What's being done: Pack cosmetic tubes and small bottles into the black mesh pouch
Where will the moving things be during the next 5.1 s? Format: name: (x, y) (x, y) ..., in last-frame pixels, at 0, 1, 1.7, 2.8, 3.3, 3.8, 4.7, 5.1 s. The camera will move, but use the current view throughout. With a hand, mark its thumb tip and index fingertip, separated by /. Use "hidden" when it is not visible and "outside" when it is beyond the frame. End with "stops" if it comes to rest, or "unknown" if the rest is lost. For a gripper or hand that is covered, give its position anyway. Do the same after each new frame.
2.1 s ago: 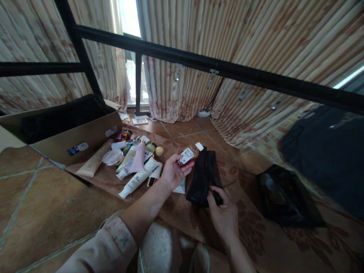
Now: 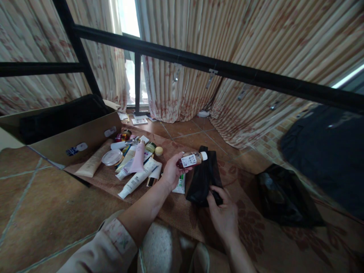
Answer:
left hand: (182, 154)/(189, 156) (186, 155)/(188, 156) (186, 155)/(188, 157) (186, 154)/(192, 157) (188, 160)/(198, 159) (190, 162)/(198, 167) (186, 155)/(194, 159) (187, 158)/(192, 160)

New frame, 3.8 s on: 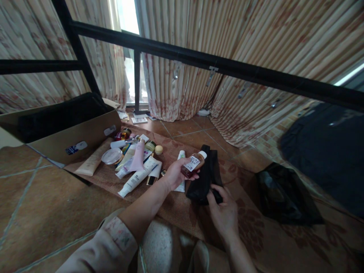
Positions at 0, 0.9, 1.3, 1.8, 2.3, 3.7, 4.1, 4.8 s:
left hand: (190, 161)/(198, 165) (186, 154)/(194, 158) (186, 156)/(192, 159) (187, 158)/(192, 160) (187, 158)/(192, 161) (189, 160)/(196, 161) (188, 159)/(194, 160) (192, 162)/(195, 163)

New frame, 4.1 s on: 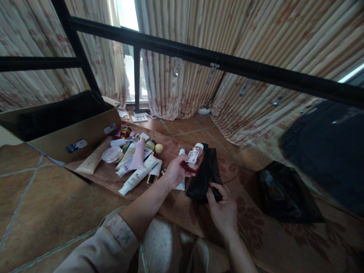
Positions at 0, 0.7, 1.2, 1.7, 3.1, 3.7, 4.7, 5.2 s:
left hand: (189, 158)/(195, 159) (192, 160)/(195, 162) (196, 165)/(196, 161) (196, 166)/(197, 160) (197, 164)/(198, 161) (202, 163)/(202, 163) (194, 170)/(186, 167) (200, 170)/(198, 168)

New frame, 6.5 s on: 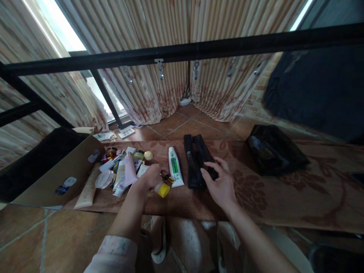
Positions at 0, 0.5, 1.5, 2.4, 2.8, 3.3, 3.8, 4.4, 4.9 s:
small brown bottle with gold cap: (167, 178) (170, 158) (175, 159) (177, 158) (178, 159) (177, 158) (179, 156) stops
left hand: (159, 178)/(169, 176) (177, 164)/(175, 161) (174, 156)/(181, 153) (176, 156)/(181, 154) (179, 159)/(181, 154) (178, 158)/(180, 153) (181, 159)/(181, 151) stops

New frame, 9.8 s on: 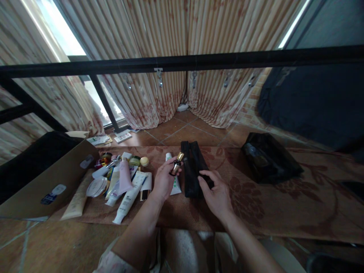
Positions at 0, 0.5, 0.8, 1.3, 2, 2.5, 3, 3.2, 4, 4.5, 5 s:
left hand: (175, 165)/(179, 158) (174, 164)/(178, 158) (175, 165)/(178, 158) (176, 165)/(177, 158) (178, 165)/(178, 158) (179, 165)/(179, 158) (178, 163)/(178, 159) (177, 162)/(179, 159) (173, 159)/(178, 164) (172, 159)/(181, 165) (174, 159)/(184, 165)

